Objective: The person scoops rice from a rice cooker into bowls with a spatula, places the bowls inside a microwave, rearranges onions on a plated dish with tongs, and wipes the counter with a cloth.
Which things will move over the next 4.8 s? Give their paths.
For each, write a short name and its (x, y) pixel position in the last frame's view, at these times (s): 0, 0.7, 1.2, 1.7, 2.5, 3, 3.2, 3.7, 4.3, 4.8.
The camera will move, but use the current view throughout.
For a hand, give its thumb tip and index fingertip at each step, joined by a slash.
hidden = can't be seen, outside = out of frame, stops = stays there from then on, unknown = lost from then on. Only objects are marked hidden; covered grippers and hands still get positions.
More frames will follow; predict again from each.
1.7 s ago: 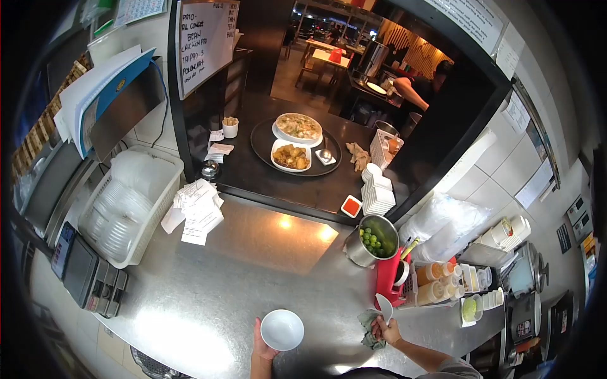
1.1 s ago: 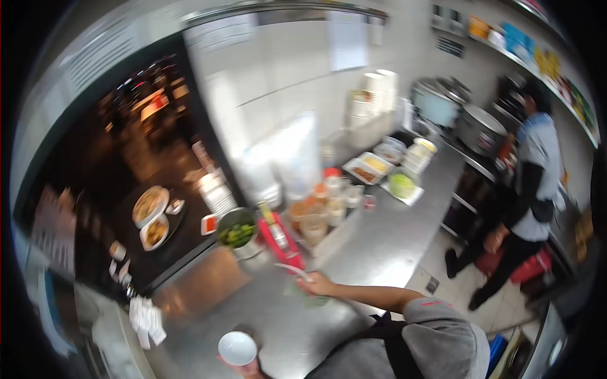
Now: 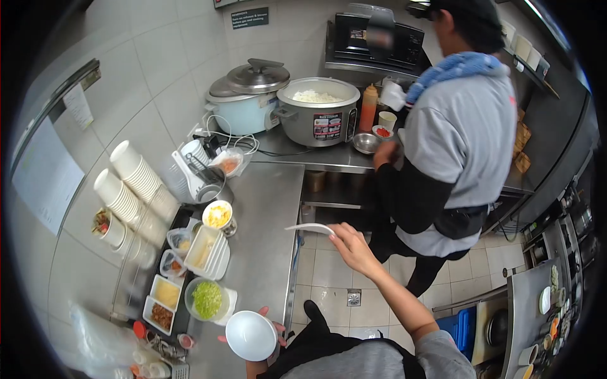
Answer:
small white bowl: (251, 335) (264, 182) (297, 113) (298, 103) (294, 90) (313, 79) (314, 82) (311, 84) (301, 81) (295, 81)
white plastic rice spatula: (313, 228) (328, 75) (326, 95) (324, 101) (325, 97) (318, 70) (318, 66) (314, 70) (319, 67) (321, 93)
left hand: (213, 334)/(265, 309) (238, 191)/(274, 166) (280, 113)/(298, 108) (281, 101)/(300, 100) (286, 87)/(289, 91) (302, 70)/(308, 75) (302, 70)/(310, 76) (298, 74)/(308, 80) (288, 72)/(298, 78) (284, 74)/(290, 79)
right hand: (333, 237)/(330, 229) (341, 76)/(341, 75) (333, 91)/(333, 92) (330, 98)/(331, 99) (330, 92)/(332, 95) (332, 71)/(326, 68) (333, 61)/(330, 60) (323, 66)/(323, 65) (330, 64)/(330, 63) (328, 88)/(328, 88)

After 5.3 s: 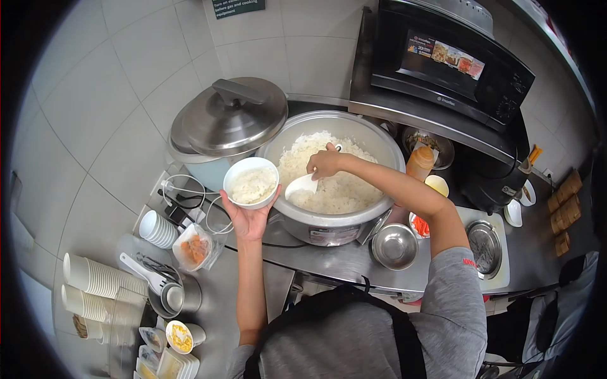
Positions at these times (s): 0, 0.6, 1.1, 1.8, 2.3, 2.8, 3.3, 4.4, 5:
small white bowl: (251, 183) (253, 182) (300, 165) (296, 173) (288, 169) (281, 166) (288, 172) (315, 178) (305, 171)
white plastic rice spatula: (305, 185) (326, 183) (307, 152) (312, 141) (322, 181) (332, 199) (346, 158) (320, 156) (314, 158)
left hand: (220, 192)/(244, 170) (223, 183)/(249, 167) (269, 149)/(293, 144) (260, 163)/(288, 152) unknown
right hand: (314, 180)/(314, 177) (337, 177)/(343, 179) (344, 172)/(329, 155) (334, 143)/(334, 136) (341, 171)/(338, 174) (344, 192)/(346, 190) (360, 161)/(362, 164) (362, 173)/(345, 156) (343, 187)/(333, 165)

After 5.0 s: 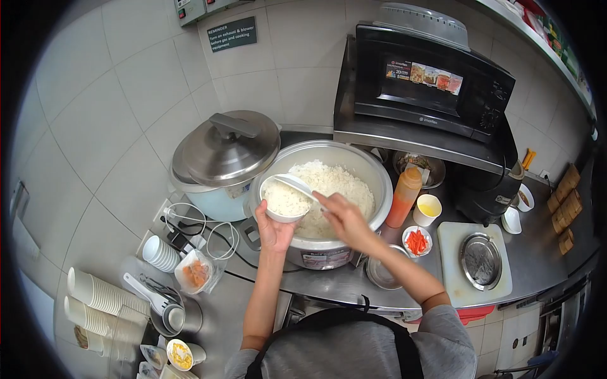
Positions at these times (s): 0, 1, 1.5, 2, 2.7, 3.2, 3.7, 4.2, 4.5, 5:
small white bowl: (285, 199) (287, 206) (278, 204) (254, 216) (231, 287) (232, 297) stops
white plastic rice spatula: (299, 187) (297, 183) (303, 179) (285, 200) (256, 182) (280, 180) (294, 176) (331, 183) (327, 195) (331, 226)
small white bowl: (153, 249) (153, 249) (153, 249) (153, 249) (153, 249) (153, 249) (153, 247) (148, 242) (141, 230) (185, 239)
left hand: (262, 200)/(277, 184) (253, 196)/(284, 193) (253, 202)/(275, 189) (223, 216)/(254, 201) (206, 291)/(227, 276) (212, 301)/(228, 299) (159, 252)/(147, 250) (144, 242)/(142, 240) (133, 240)/(136, 232) (178, 234)/(185, 225)
right hand: (327, 212)/(316, 192) (331, 192)/(311, 178) (338, 180)/(325, 171) (309, 198)/(306, 192) (278, 186)/(273, 183) (299, 183)/(296, 181) (313, 180)/(308, 176) (347, 179)/(344, 177) (341, 189)/(339, 189) (338, 220)/(337, 219)

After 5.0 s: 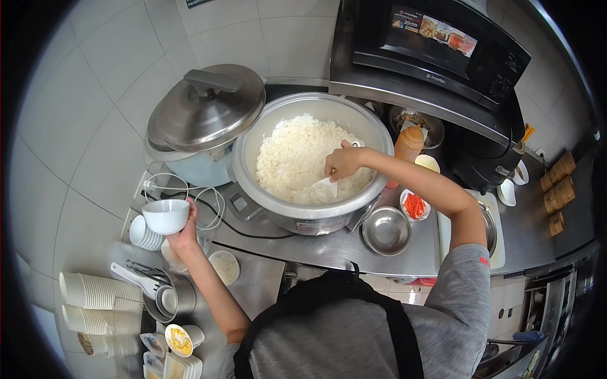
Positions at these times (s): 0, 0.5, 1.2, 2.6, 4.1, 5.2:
white plastic rice spatula: (326, 189) (327, 173) (294, 148) (300, 146) (313, 139) (295, 111)
small white bowl: (166, 216) (223, 175) (281, 156) (239, 149) (260, 159) (283, 152)
left hand: (157, 212)/(165, 200) (188, 177)/(215, 159) (248, 143)/(277, 139) (205, 158)/(226, 138) (227, 153)/(252, 141) (241, 138)/(286, 136)
right hand: (334, 183)/(332, 180) (340, 164)/(339, 165) (329, 130)/(324, 125) (314, 139)/(312, 139) (328, 138)/(332, 145) (338, 128)/(317, 111)

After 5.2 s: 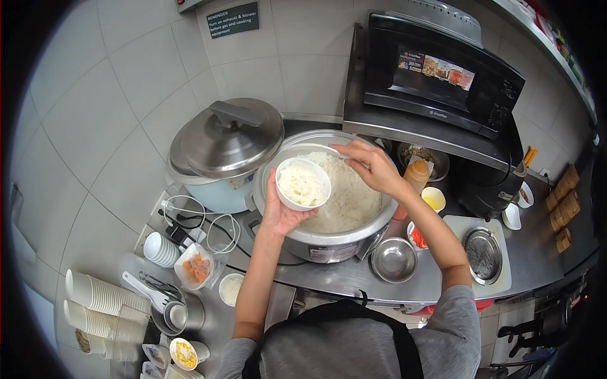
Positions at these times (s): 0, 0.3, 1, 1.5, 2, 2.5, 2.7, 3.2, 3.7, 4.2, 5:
white plastic rice spatula: (314, 148) (325, 141) (318, 188) (334, 219) (325, 165) (308, 173) (318, 163) (319, 157) (348, 198) (356, 211) (296, 172)
small white bowl: (303, 184) (288, 177) (281, 177) (280, 176) (290, 188) (302, 184) (298, 187) (294, 181) (292, 184) stops
left hand: (266, 169)/(304, 169) (257, 170)/(286, 165) (252, 172)/(276, 164) (253, 171)/(276, 164) (267, 181)/(284, 172) (275, 171)/(299, 168) (269, 181)/(294, 172) (268, 176)/(289, 167) (267, 176)/(287, 170) (266, 176)/(285, 169) (263, 176)/(282, 167)
right hand: (351, 163)/(333, 148) (354, 165)/(343, 147) (329, 185)/(328, 181) (341, 216)/(340, 214) (342, 167)/(342, 165) (348, 205)/(326, 178) (355, 186)/(333, 162) (349, 182)/(336, 162) (360, 190)/(358, 187) (364, 205)/(371, 202) (333, 194)/(318, 174)

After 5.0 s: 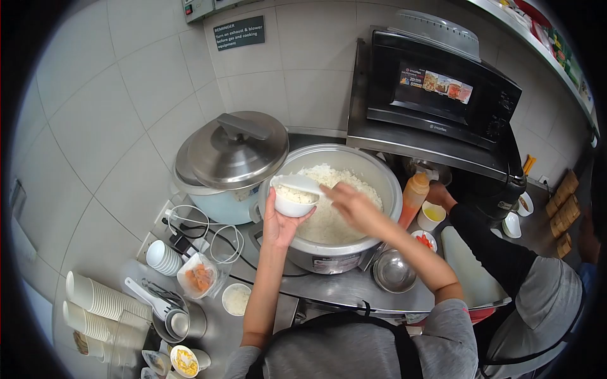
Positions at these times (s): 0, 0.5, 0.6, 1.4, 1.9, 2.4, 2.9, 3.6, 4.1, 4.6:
white plastic rice spatula: (303, 185) (311, 185) (339, 158) (329, 155) (362, 210) (361, 222) (318, 172) (319, 178) (329, 171) (300, 189)
left hand: (270, 188)/(288, 180) (265, 192)/(290, 183) (265, 192)/(299, 187) (262, 182)/(292, 173) (266, 181)/(287, 176) (265, 183)/(287, 175) (286, 188)/(297, 181) (279, 203)/(292, 186) (289, 218)/(271, 190) (277, 226)/(264, 191)
right hand: (338, 206)/(323, 187) (345, 204)/(336, 188) (356, 180)/(349, 174) (353, 169)/(347, 160) (373, 203)/(371, 200) (369, 213)/(375, 213) (342, 190)/(331, 178) (350, 205)/(339, 183) (339, 216)/(337, 193) (330, 220)/(322, 197)

